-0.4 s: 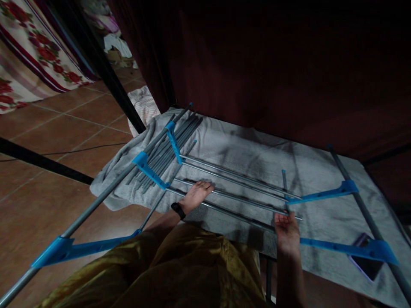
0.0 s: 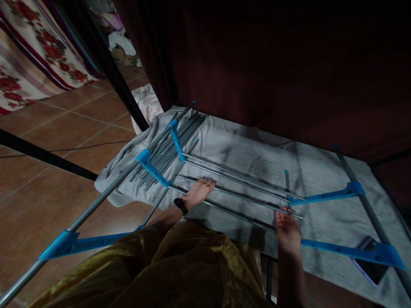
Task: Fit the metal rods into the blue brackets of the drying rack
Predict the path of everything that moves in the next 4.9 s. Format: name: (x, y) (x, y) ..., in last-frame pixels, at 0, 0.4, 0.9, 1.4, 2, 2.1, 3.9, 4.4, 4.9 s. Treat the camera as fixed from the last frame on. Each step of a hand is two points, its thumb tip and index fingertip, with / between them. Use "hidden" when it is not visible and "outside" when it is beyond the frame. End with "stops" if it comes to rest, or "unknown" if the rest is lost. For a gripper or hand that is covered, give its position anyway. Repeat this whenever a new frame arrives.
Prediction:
silver metal rod: (235, 194) (235, 195) (232, 195) (233, 195) (229, 190) (226, 187) (236, 192) stops
left hand: (212, 189)/(216, 185) (215, 192)/(217, 189) (210, 190)/(215, 189) (210, 189)/(216, 189) (212, 188)/(214, 187) (212, 186)/(214, 185) (202, 181)/(205, 182) (203, 183)/(206, 183) (208, 185)/(210, 187)

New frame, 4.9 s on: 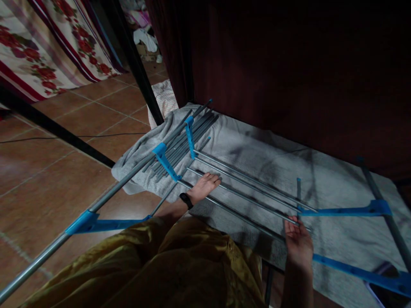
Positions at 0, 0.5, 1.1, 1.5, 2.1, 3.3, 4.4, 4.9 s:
silver metal rod: (241, 195) (241, 195) (238, 190) (235, 186) (238, 187) (255, 197) (249, 196) (246, 193)
left hand: (216, 183)/(217, 186) (221, 188)/(226, 187) (225, 189)/(227, 189) (223, 187)/(224, 186) (226, 189)/(227, 187) (208, 175)/(212, 175) (214, 176)/(213, 175) (225, 182)/(222, 179)

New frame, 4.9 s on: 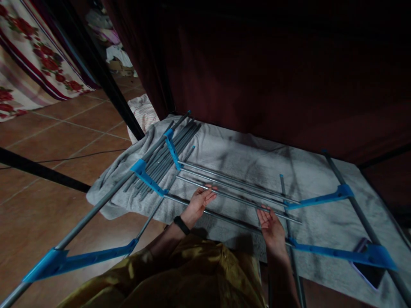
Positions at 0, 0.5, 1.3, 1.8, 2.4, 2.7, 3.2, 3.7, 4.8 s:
silver metal rod: (235, 198) (235, 195) (217, 172) (255, 153) (225, 195) (220, 195) (223, 195) (223, 196) (221, 197)
left hand: (212, 189)/(209, 188) (222, 190)/(219, 189) (234, 182)/(233, 176) (241, 174)/(242, 165) (222, 198)/(230, 196) (220, 199)/(227, 198) (214, 196)/(219, 194) (216, 198)/(217, 197) (215, 199)/(216, 197)
right hand: (270, 209)/(269, 210) (270, 210)/(270, 210) (253, 204)/(250, 204) (261, 209)/(260, 207) (266, 210)/(267, 208) (268, 208)/(269, 207) (273, 207)/(275, 210) (280, 209)/(280, 210) (282, 211)/(279, 210)

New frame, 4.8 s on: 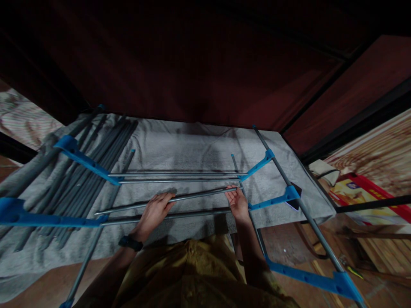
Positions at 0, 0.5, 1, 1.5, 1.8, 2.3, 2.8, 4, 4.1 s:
silver metal rod: (180, 198) (179, 195) (178, 196) (180, 195) (186, 195) (190, 195) stops
left hand: (174, 202)/(175, 199) (173, 201)/(175, 199) (171, 201)/(175, 197) (163, 199)/(166, 198) (163, 200)/(167, 200) (161, 203)/(170, 199) (163, 202)/(169, 199) (160, 201)/(166, 198) (160, 201)/(166, 197)
right hand: (237, 187)/(234, 187) (238, 187)/(234, 187) (237, 187)/(234, 187) (240, 187)/(238, 189) (243, 187)/(240, 192) (239, 190)/(240, 191) (242, 188)/(241, 190) stops

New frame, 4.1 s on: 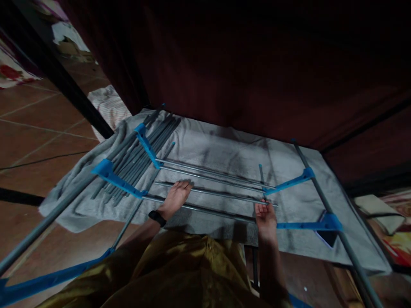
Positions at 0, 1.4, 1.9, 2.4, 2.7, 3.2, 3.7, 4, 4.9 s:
silver metal rod: (216, 193) (209, 190) (208, 191) (210, 191) (207, 190) (207, 192) (210, 192) (214, 194) (216, 194)
left hand: (188, 190)/(193, 189) (198, 192)/(200, 191) (200, 192)/(200, 190) (201, 193)/(201, 192) (202, 194)/(202, 192) (202, 194)/(201, 193) (202, 194)/(202, 192) (198, 195)/(202, 192) (194, 192)/(193, 189)
right hand: (268, 202)/(268, 204) (262, 197)/(261, 197) (266, 197)/(262, 197) (269, 196)/(263, 199) stops

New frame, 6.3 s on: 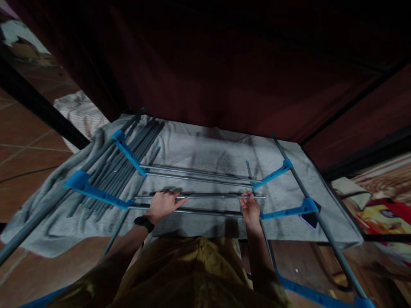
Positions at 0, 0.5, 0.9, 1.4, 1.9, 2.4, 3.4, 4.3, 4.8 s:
left hand: (186, 198)/(179, 196) (188, 196)/(186, 195) (188, 194)/(187, 193) (189, 196)/(188, 193) (189, 195)/(189, 194) (188, 196)/(189, 195) (180, 194)/(184, 194) (177, 195)/(186, 192) (183, 195)/(188, 194)

